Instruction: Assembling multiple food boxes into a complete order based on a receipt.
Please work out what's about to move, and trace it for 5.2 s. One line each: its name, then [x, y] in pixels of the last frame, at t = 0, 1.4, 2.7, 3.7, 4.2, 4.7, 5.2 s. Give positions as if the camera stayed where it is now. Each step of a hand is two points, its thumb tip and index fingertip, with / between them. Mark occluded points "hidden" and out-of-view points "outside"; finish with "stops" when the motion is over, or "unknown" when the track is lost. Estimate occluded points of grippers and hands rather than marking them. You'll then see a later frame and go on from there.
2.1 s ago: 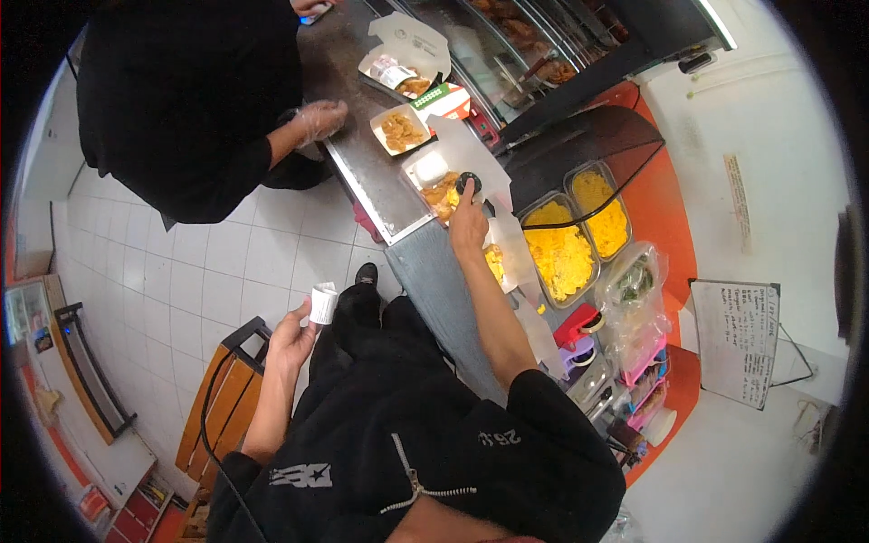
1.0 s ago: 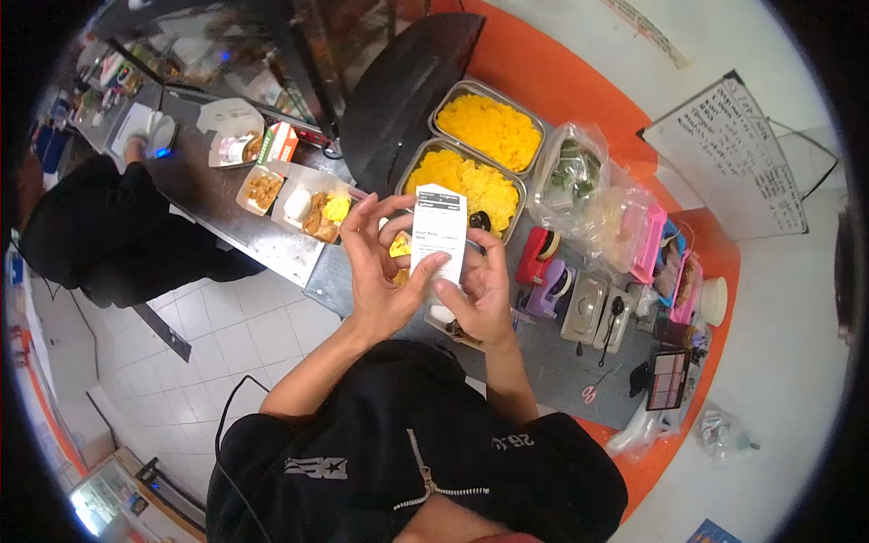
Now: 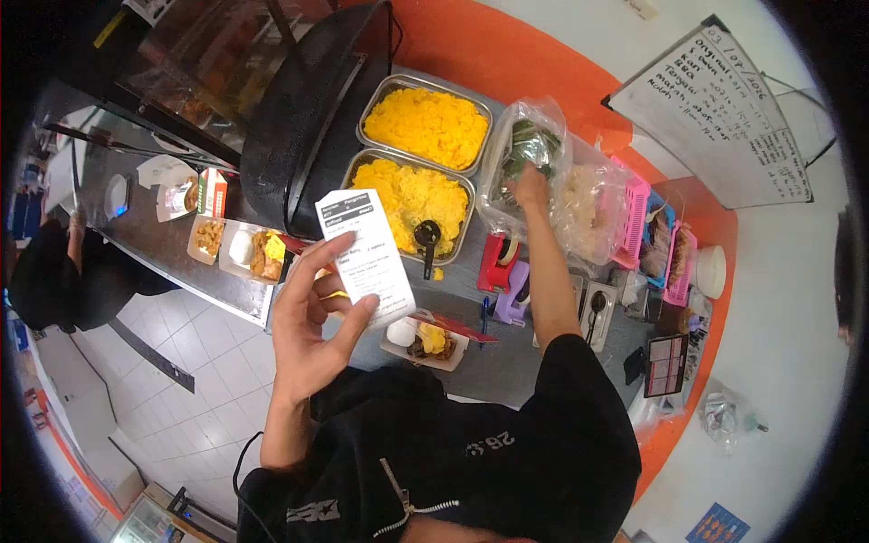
long white order receipt: [367, 255] [277, 308] [194, 361] [145, 387] [159, 361] [248, 376] [467, 386]
green sauce packet: hidden hidden [351, 308] [255, 216] [244, 225] [232, 235] [232, 235]
left hand: [369, 302]/[349, 238] [284, 338]/[252, 290] [203, 381]/[182, 349] [161, 407]/[137, 380] [167, 381]/[149, 345] [253, 417]/[204, 343] [449, 416]/[457, 368]
right hand: [511, 180]/[525, 173] [541, 140]/[552, 138] [372, 287]/[380, 284] [270, 232]/[270, 218] [200, 385]/[189, 347] [285, 412]/[296, 365] [474, 411]/[509, 363]

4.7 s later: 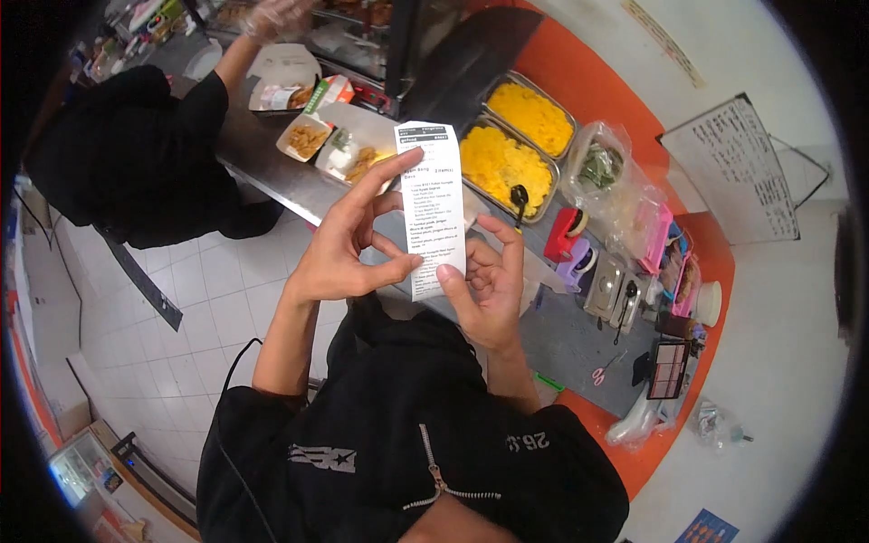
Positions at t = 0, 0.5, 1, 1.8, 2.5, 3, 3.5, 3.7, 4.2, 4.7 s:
long white order receipt: [432, 210] [595, 273] [623, 279] [608, 285] [608, 291] [606, 289] [602, 289] [601, 284] [598, 286] [623, 294]
left hand: [414, 260]/[418, 153] [580, 299]/[604, 244] [609, 309]/[632, 254] [595, 316]/[617, 256] [598, 319]/[618, 261] [594, 321]/[614, 259] [587, 315]/[613, 252] [584, 314]/[610, 250] [589, 281]/[604, 246] [615, 290]/[635, 259]
right hand: [443, 268]/[480, 216] [588, 306]/[615, 269] [613, 317]/[637, 280] [601, 322]/[625, 281] [601, 326]/[625, 283] [600, 327]/[624, 285] [594, 326]/[621, 285] [592, 328]/[622, 286] [591, 325]/[623, 288] [612, 331]/[643, 300]

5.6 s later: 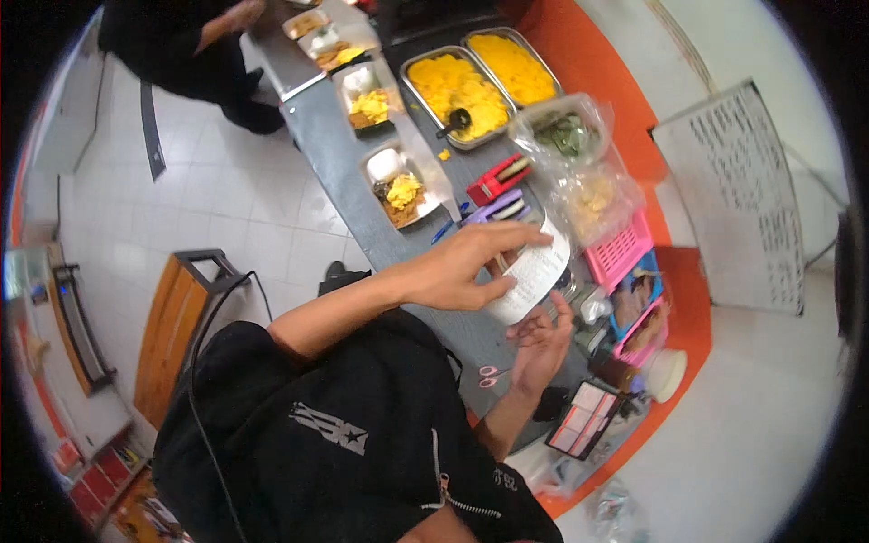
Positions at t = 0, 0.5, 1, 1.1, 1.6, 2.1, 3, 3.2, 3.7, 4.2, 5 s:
long white order receipt: [532, 271] [241, 231] [283, 289] [284, 291] [246, 292] [353, 322] [391, 337] [396, 338] [397, 339] [396, 339] [404, 329]
clear round plastic tub: hidden hidden [446, 231] [447, 233] [330, 288] [431, 294] [453, 301] [454, 298] [453, 297] [449, 295] [453, 289]
left hand: [510, 279]/[551, 239] [236, 245]/[244, 208] [279, 304]/[280, 285] [282, 305]/[282, 287] [243, 265]/[245, 282] [373, 298]/[354, 309] [404, 312]/[392, 322] [405, 308]/[394, 320] [404, 309]/[394, 320] [403, 308]/[392, 319] [438, 255]/[424, 256]
right hand: [559, 320]/[555, 290] [343, 255]/[347, 259] [434, 246]/[432, 252] [436, 254]/[433, 253] [340, 297]/[353, 285] [465, 327]/[476, 309] [440, 292]/[441, 278] [432, 301]/[433, 282] [448, 270]/[451, 260] [466, 290]/[468, 285] [497, 316]/[493, 309]

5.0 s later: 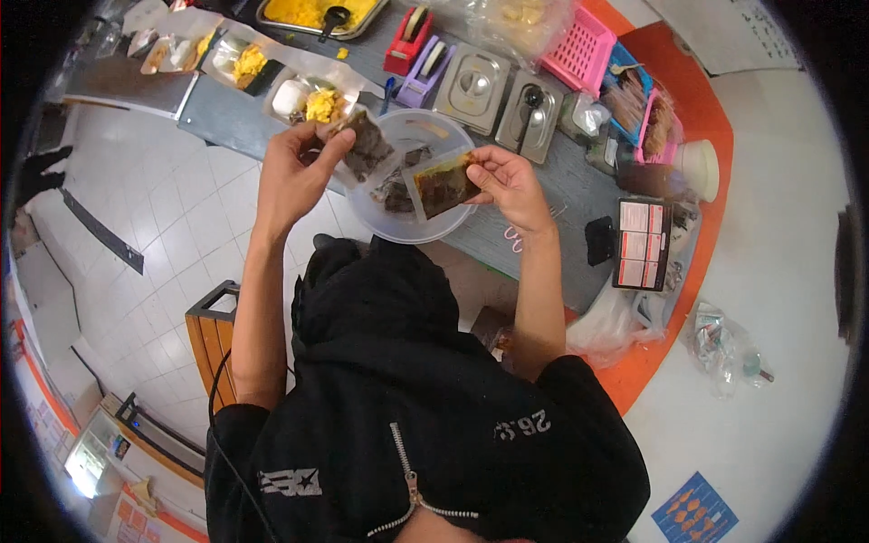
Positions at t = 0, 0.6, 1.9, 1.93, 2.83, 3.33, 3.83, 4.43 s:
long white order receipt: [384, 237] [379, 222] hidden hidden [219, 327] [352, 502] outside hidden
dark sauce packet: [445, 185] [411, 168] [235, 70] [235, 70] hidden hidden hidden hidden
left hand: [357, 139]/[348, 150] [379, 189]/[375, 191] [111, 410]/[111, 390] [108, 404]/[109, 384] [220, 334]/[226, 329] [334, 458]/[337, 460] outside outside
right hand: [470, 167]/[464, 162] [396, 184]/[410, 163] [263, 75]/[269, 76] [252, 86]/[258, 87] [319, 366]/[327, 361] [362, 476]/[367, 470] outside outside

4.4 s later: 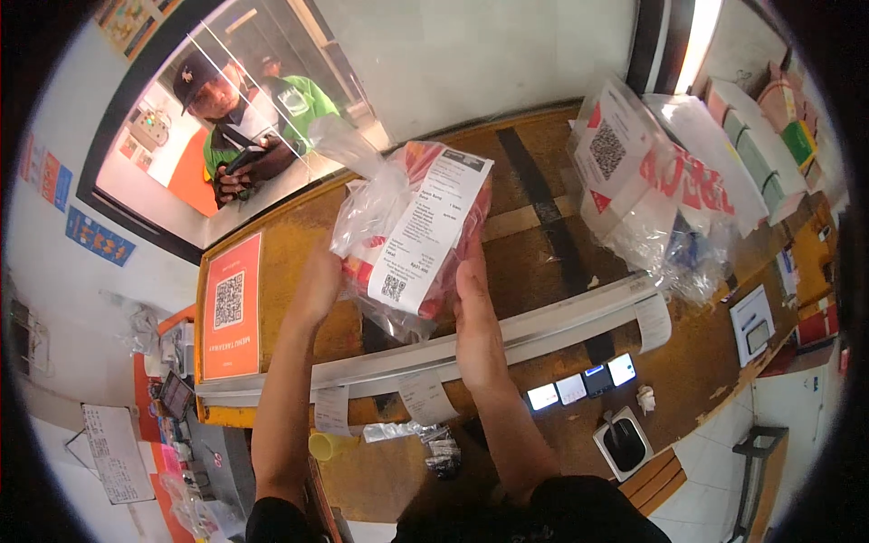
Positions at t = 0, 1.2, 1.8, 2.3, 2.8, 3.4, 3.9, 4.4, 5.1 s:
long white order receipt: hidden [356, 495] [327, 471] [318, 479] [306, 525] [272, 531] [255, 531] [232, 536] outside
plastic bag of red and green food boxes: [410, 231] [388, 279] stops
white receipt with QR code: [331, 410] [331, 410] [331, 410] [331, 410] [338, 419] [285, 393] [274, 273] [360, 91] [303, 197]
left hand: [345, 234]/[358, 227] [341, 510]/[349, 491] [332, 492]/[308, 456] [333, 501]/[292, 466] [321, 541]/[276, 513] outside/[244, 515] outside/[230, 517] outside/[215, 524] outside
right hand: [473, 258]/[469, 222] [404, 468]/[408, 457] [375, 440]/[387, 427] [356, 490]/[361, 478] [353, 413]/[357, 398] [270, 365]/[271, 321] [266, 243]/[276, 223] [352, 69]/[348, 83] [287, 172]/[288, 173]

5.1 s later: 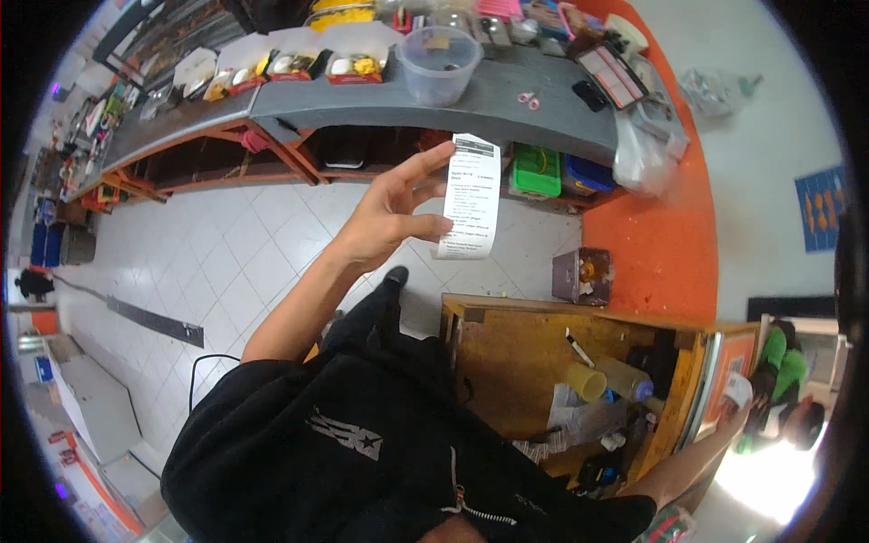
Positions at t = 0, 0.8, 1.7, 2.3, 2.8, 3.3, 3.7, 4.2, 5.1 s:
long white order receipt: [470, 197] [353, 101] [433, 105] [431, 105] [410, 82] [430, 59] [433, 65] [389, 87] [410, 66]
clear round plastic tub: [439, 65] [439, 65] [446, 65] [447, 66] [436, 50] [435, 36] stops
dark sauce packet: hidden hidden hidden hidden [444, 56] [437, 45] [427, 49] [375, 79] [405, 56]
left hand: [445, 231]/[455, 149] [344, 107]/[347, 92] [428, 90]/[419, 113] [427, 88]/[422, 111] [413, 62]/[405, 91] [431, 45]/[429, 57] [429, 53]/[430, 62] [379, 77]/[382, 84] [408, 53]/[410, 63]
right hand: [756, 393]/[755, 383] [466, 66]/[470, 63] [449, 106]/[434, 95] [439, 111]/[440, 112] [449, 47]/[450, 56] [447, 35]/[445, 47] [433, 38]/[432, 47] [450, 117]/[451, 120] [470, 42]/[471, 47]

